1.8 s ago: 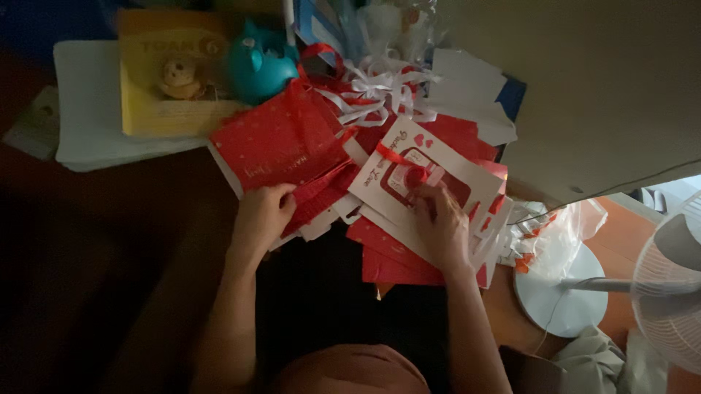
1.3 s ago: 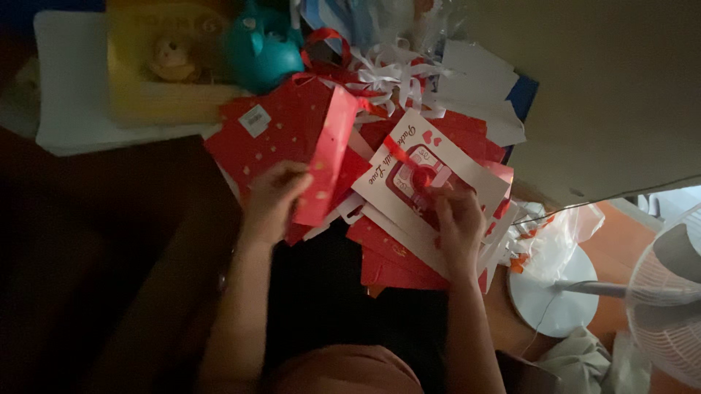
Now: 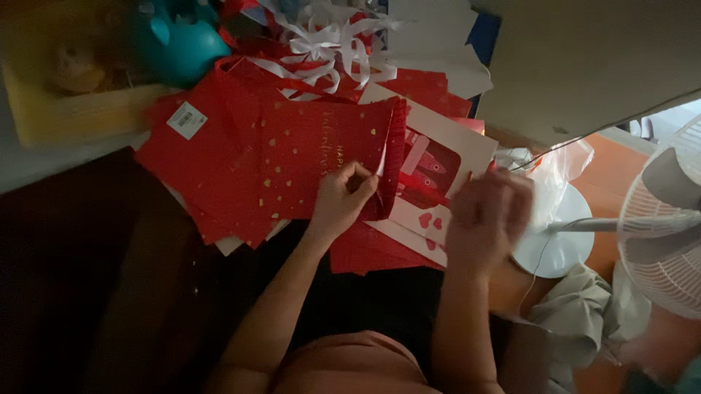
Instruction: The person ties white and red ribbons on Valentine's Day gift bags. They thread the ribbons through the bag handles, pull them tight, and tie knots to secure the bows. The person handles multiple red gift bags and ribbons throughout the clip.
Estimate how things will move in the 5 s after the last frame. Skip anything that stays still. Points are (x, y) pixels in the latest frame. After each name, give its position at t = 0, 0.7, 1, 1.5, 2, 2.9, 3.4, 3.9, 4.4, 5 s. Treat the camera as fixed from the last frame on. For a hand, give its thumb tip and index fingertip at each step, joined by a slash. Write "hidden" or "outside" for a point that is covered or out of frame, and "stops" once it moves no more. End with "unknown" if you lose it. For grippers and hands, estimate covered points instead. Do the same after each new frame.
red gift bag with gold hearts: (329, 159) (340, 163) (342, 161) (342, 160) (343, 160) (345, 160) (344, 159) (341, 161) (341, 160) (334, 159)
red ribbon: (429, 192) (472, 229) (476, 230) (473, 228) (374, 191) (368, 183) (359, 173) (379, 179) (348, 153) (317, 155)
left hand: (376, 176)/(373, 185) (378, 195)/(377, 196) (379, 199)/(379, 198) (378, 194)/(377, 190) (389, 201)/(380, 178) (358, 171)/(359, 169) (326, 157)/(336, 153) (389, 197)/(375, 189) (345, 158)/(352, 154) (310, 149)/(317, 159)
right hand: (498, 186)/(493, 184) (401, 201)/(402, 192) (397, 206)/(397, 196) (400, 205)/(400, 190) (404, 202)/(403, 192) (403, 205)/(402, 196) (407, 204)/(402, 202) (407, 207)/(402, 200) (403, 203)/(398, 196) (405, 182)/(404, 180)

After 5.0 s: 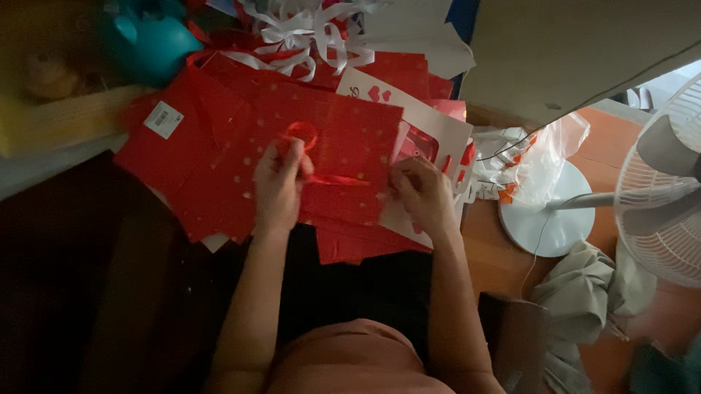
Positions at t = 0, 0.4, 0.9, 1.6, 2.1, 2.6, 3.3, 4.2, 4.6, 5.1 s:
red ribbon: (303, 148) (307, 170) (275, 145) (271, 159) (336, 184) (343, 187) (341, 196) (351, 155) stops
left hand: (295, 141)/(304, 151) (306, 144)/(318, 143) (238, 146)/(252, 143) (155, 118)/(138, 85) (356, 142)/(361, 135) (364, 153)/(361, 158) (365, 151)/(358, 157) (372, 160)/(359, 155) stops
right hand: (395, 169)/(394, 167) (376, 174)/(384, 173) (395, 175)/(399, 176) (393, 177)/(397, 179) (387, 182)/(392, 150) (385, 191)/(391, 150) (381, 161)/(378, 137) (378, 157)/(379, 140) (371, 168)/(380, 165) (374, 163)/(378, 150)

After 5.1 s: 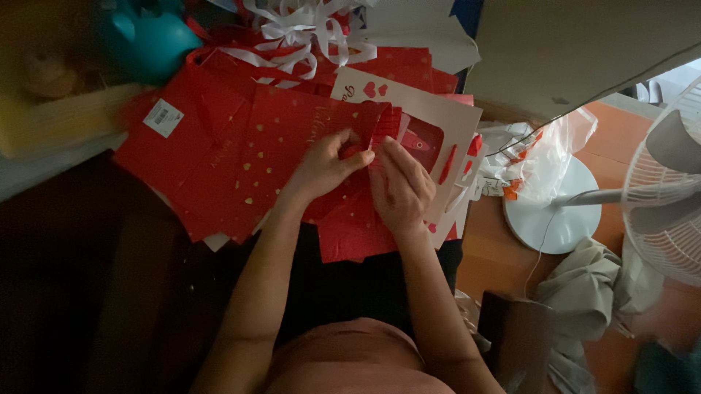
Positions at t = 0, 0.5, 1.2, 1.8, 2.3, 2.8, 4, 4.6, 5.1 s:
red gift bag with gold hearts: (317, 155) (317, 155) (316, 154) (320, 156) (319, 155) (317, 159) (302, 153) (315, 174) (313, 179)
red ribbon: (352, 151) (351, 151) (407, 141) (364, 158) (357, 169) (423, 159) (354, 139) (353, 168) (347, 154)
left hand: (372, 156)/(364, 154) (370, 155)/(363, 153) (370, 153)/(364, 158) (370, 149)/(368, 157) (362, 145)/(364, 142) (363, 150)/(363, 144) (352, 173)/(340, 182) (348, 198)/(331, 210) (351, 199)/(335, 209)
right hand: (377, 160)/(380, 147) (378, 152)/(377, 137) (449, 141)/(450, 134) (414, 144)/(413, 137) (409, 148)/(407, 144) (454, 155)/(457, 149) (361, 188)/(361, 144) (356, 212)/(358, 204) (414, 189)/(422, 151)

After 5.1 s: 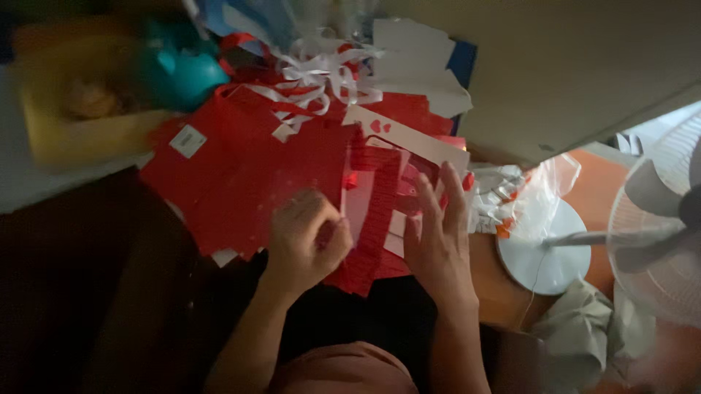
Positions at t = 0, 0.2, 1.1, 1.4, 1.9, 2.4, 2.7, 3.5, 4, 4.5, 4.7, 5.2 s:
red gift bag with gold hearts: (320, 199) (347, 204) (392, 201) (389, 196) (387, 197) (411, 179) (413, 179) (413, 179) (413, 179) (400, 183) (393, 182) (354, 188)
red ribbon: hidden hidden (245, 132) (245, 132) (249, 131) (248, 134) (258, 134) (329, 152) (338, 156) (547, 199) (528, 208) (486, 227)
left hand: (352, 222)/(337, 231) (403, 252)/(387, 253) (273, 182)/(259, 167) (256, 155)/(238, 145) (258, 161)/(249, 161) (261, 172)/(250, 166) (261, 176)/(258, 179) (333, 210)/(327, 200) (295, 233)/(273, 206) (398, 246)/(397, 209) (415, 247)/(408, 193) (367, 212)/(372, 191)
right hand: (412, 218)/(420, 182) (396, 211)/(401, 190) (468, 200)/(481, 177) (439, 203)/(445, 182) (362, 222)/(362, 198) (380, 196)/(393, 164) (375, 201)/(378, 180) (340, 223)/(335, 202) (398, 197)/(385, 193) (625, 265)/(629, 235) (568, 244)/(591, 224) (426, 207)/(428, 199)

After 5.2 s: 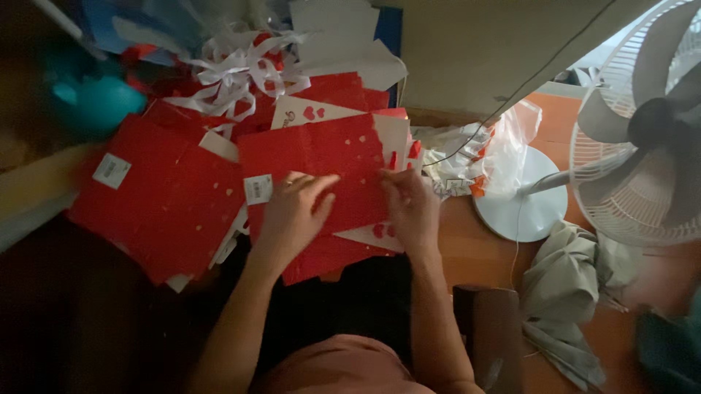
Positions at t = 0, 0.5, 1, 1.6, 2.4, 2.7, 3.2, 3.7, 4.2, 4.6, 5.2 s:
red ribbon: (443, 192) (415, 215) (423, 220) (419, 223) (322, 193) (327, 196) (319, 188) (312, 195) (301, 195) (261, 205) (295, 223)
left hand: (333, 202)/(334, 180) (351, 192)/(338, 188) (344, 226)/(340, 199) (349, 227)/(341, 208) (330, 200)/(333, 185) (345, 205)/(343, 199) (334, 198)/(340, 195) (277, 176)/(285, 182) (227, 180)/(238, 177) (134, 188)/(137, 180) (302, 161)/(310, 165)
right hand: (391, 184)/(391, 175) (359, 210)/(358, 202) (362, 215)/(358, 203) (356, 212)/(357, 205) (367, 211)/(369, 206) (367, 213)/(366, 204) (365, 210)/(363, 205) (368, 212)/(366, 206) (371, 210)/(369, 206) (369, 208)/(369, 201) (383, 191)/(380, 164)

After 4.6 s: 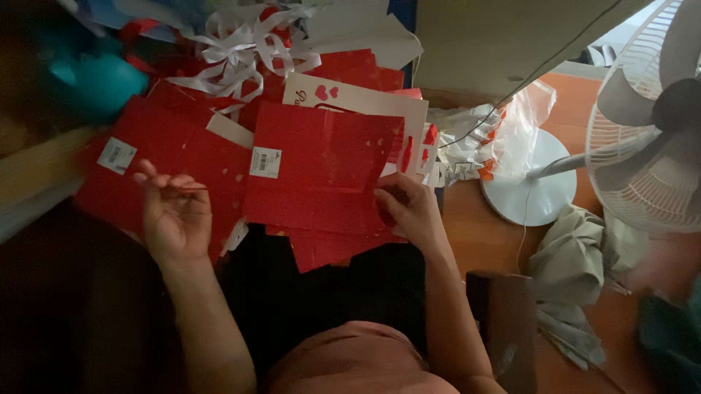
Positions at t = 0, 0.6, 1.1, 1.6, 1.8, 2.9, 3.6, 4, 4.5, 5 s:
red ribbon: (268, 190) (304, 209) (341, 218) (349, 156) (349, 156) (357, 154) (417, 164) (430, 169) (445, 175) (427, 146)
left hand: (139, 174)/(141, 165) (312, 146)/(318, 149) (372, 156)/(366, 157) (369, 152)/(364, 144) (351, 140)/(355, 135) (332, 142)/(341, 134) (357, 157)/(366, 151) (395, 182)/(386, 161) (392, 194)/(381, 155) (384, 182)/(381, 160)
right hand: (379, 193)/(379, 187) (393, 176)/(390, 148) (387, 180)/(386, 149) (394, 159)/(389, 150) (414, 154)/(407, 147) (404, 162)/(402, 160) (448, 156)/(440, 150) (498, 168)/(493, 151) (537, 180)/(516, 159) (423, 190)/(417, 179)

